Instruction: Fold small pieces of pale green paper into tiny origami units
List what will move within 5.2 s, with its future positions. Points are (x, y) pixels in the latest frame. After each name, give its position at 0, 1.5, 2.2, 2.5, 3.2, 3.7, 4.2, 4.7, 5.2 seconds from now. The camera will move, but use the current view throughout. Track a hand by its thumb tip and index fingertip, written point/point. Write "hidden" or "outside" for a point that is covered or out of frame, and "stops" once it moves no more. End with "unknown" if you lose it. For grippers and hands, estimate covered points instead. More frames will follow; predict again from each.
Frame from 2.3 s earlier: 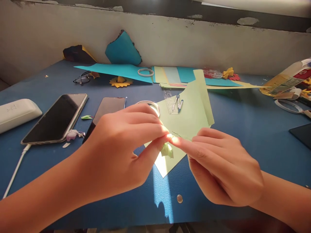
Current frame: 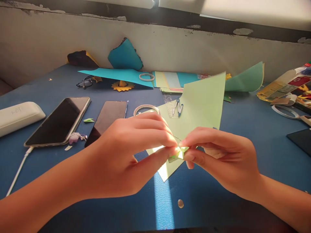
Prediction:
larger folded pale green paper piece: (175, 156) hidden hidden hidden (176, 154) (177, 158) (175, 167) (175, 173) (178, 165)
smaller folded pale green paper piece: (182, 151) (173, 134) (173, 139) (174, 140) (173, 143) (173, 146) (175, 152) (175, 153) (178, 153)
left hand: (172, 149)/(175, 159) (168, 144)/(169, 152) (166, 143)/(168, 148) (167, 146)/(173, 153) (166, 150)/(168, 162) (165, 153)/(168, 168) (168, 146)/(159, 172) (170, 155)/(162, 175) (168, 147)/(167, 170)
right hand: (183, 154)/(182, 150) (178, 148)/(174, 136) (180, 141)/(176, 144) (180, 143)/(175, 144) (181, 150)/(173, 140) (182, 149)/(177, 151) (186, 166)/(178, 159) (187, 162)/(176, 158) (188, 155)/(186, 159)

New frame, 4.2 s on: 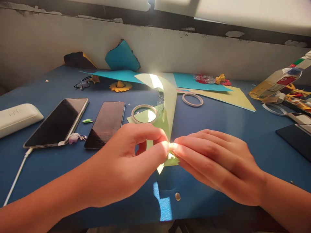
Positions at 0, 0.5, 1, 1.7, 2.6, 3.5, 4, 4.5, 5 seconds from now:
larger folded pale green paper piece: (171, 161) (171, 167) (173, 159) (175, 164) (181, 193) (181, 193) (181, 193) (179, 186) (175, 139)
smaller folded pale green paper piece: (172, 147) (171, 148) (174, 148) (175, 147) (172, 142) (178, 135) (185, 129) (195, 119) (184, 124)
left hand: (165, 142)/(157, 165) (167, 150)/(159, 168) (164, 143)/(164, 164) (161, 152)/(168, 170) (164, 146)/(170, 157) (165, 140)/(169, 152) (167, 148)/(164, 160) (178, 186)/(177, 193) (170, 140)/(174, 137)
right hand: (182, 160)/(174, 154) (182, 156)/(172, 152) (183, 150)/(180, 152) (178, 150)/(178, 152) (182, 150)/(173, 148) (185, 135)/(180, 141) (187, 127)/(187, 139) (195, 123)/(203, 131) (188, 122)/(177, 121)

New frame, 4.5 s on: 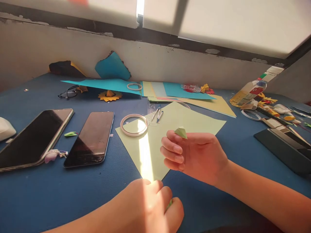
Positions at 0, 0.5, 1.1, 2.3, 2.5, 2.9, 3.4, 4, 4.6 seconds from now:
larger folded pale green paper piece: (170, 204) (160, 155) (159, 145) (153, 164) (152, 165) (151, 160) (150, 153) (150, 157) (150, 159)
smaller folded pale green paper piece: (181, 133) (171, 137) (171, 141) (162, 160) (159, 159) (158, 150) (160, 142) (157, 144) (156, 150)
left hand: (169, 203)/(168, 211) (158, 154)/(163, 150) (160, 147)/(161, 140) (159, 158)/(166, 158) (158, 160)/(167, 162) (155, 146)/(160, 151) (157, 151)/(156, 160) (158, 153)/(157, 166) (156, 154)/(163, 149)
right hand: (180, 136)/(188, 145) (175, 135)/(165, 134) (179, 143)/(170, 137) (173, 165)/(161, 158) (168, 163)/(157, 161) (164, 151)/(159, 148) (164, 143)/(161, 140) (163, 147)/(161, 144) (164, 156)/(160, 155)

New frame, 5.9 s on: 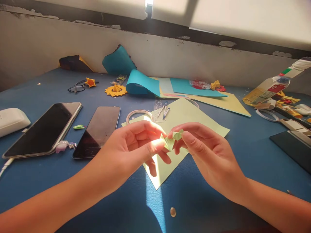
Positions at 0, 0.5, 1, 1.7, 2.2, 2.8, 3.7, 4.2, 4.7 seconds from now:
larger folded pale green paper piece: (168, 144) (168, 145) (170, 147) (169, 143) (165, 137) (160, 141) (162, 143) (164, 145) (157, 145)
smaller folded pale green paper piece: (177, 135) (178, 136) (177, 132) (180, 131) (179, 131) (170, 135) (168, 142) (171, 143) (170, 148)
left hand: (171, 142)/(171, 143) (163, 140)/(169, 142) (154, 154)/(172, 144) (158, 151)/(164, 141) (158, 144)/(164, 137) (158, 143)/(165, 136) (152, 146)/(163, 141) (151, 149)/(162, 144) (150, 148)/(152, 155)
right hand: (184, 136)/(176, 136) (186, 137)/(177, 136) (184, 133)/(178, 132) (188, 131)/(180, 123) (184, 130)/(178, 126) (177, 138)/(172, 130) (177, 154)/(173, 155) (179, 149)/(176, 149) (179, 155)/(177, 158)

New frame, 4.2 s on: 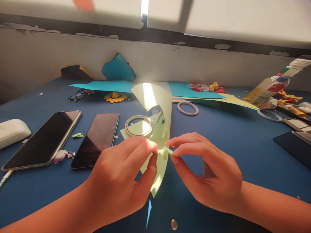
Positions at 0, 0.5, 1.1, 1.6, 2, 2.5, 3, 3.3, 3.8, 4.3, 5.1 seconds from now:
larger folded pale green paper piece: (162, 153) (155, 153) (161, 155) (164, 162) (162, 155) (164, 158) (162, 161) (159, 162) (159, 164) (158, 170) (163, 173)
smaller folded pale green paper piece: (169, 151) (168, 157) (166, 155) (171, 159) (169, 159) (170, 160) (166, 159) (159, 152) (158, 153) (157, 157) (162, 163)
left hand: (150, 158)/(159, 152) (148, 157)/(150, 165) (156, 164)/(156, 176) (156, 174)/(162, 179) (156, 166)/(162, 160) (160, 168)/(158, 150) (154, 162)/(156, 165) (152, 158)/(148, 168) (153, 156)/(148, 166) (154, 159)/(147, 169) (159, 167)/(149, 173)
right hand: (178, 157)/(173, 158) (178, 164)/(175, 168) (176, 161)/(174, 165) (177, 161)/(170, 153) (174, 158)/(165, 158) (174, 157)/(169, 159) (170, 162)/(165, 163) (172, 169)/(165, 153) (168, 169)/(163, 171) (168, 176)/(160, 175) (172, 172)/(170, 174)

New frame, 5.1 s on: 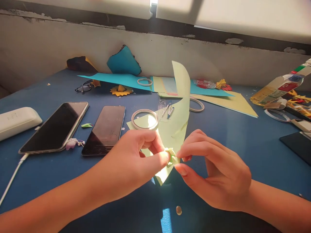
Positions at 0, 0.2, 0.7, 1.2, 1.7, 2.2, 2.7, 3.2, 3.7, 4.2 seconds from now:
larger folded pale green paper piece: (171, 162) (173, 172) (167, 158) (165, 151) (166, 148) (167, 150) (168, 149) (169, 149) (176, 170) (171, 169)
smaller folded pale green paper piece: (171, 153) (171, 159) (167, 151) (168, 148) (170, 146) (172, 148) (173, 146) (174, 146) (173, 149) (173, 152)
left hand: (167, 156)/(158, 161) (167, 162)/(160, 166) (160, 154)/(155, 162) (158, 154)/(155, 162) (162, 153)/(167, 148) (164, 155)/(162, 157) (166, 155)/(164, 156) (166, 155)/(167, 156) (174, 154)/(175, 161) (170, 150)/(173, 158)
right hand: (181, 161)/(180, 162) (183, 160)/(181, 159) (176, 156)/(174, 155) (174, 151)/(170, 152) (177, 152)/(172, 152) (180, 157)/(177, 154) (178, 156)/(177, 157) (179, 153)/(178, 153) (179, 156)/(174, 157) (180, 157)/(174, 157)

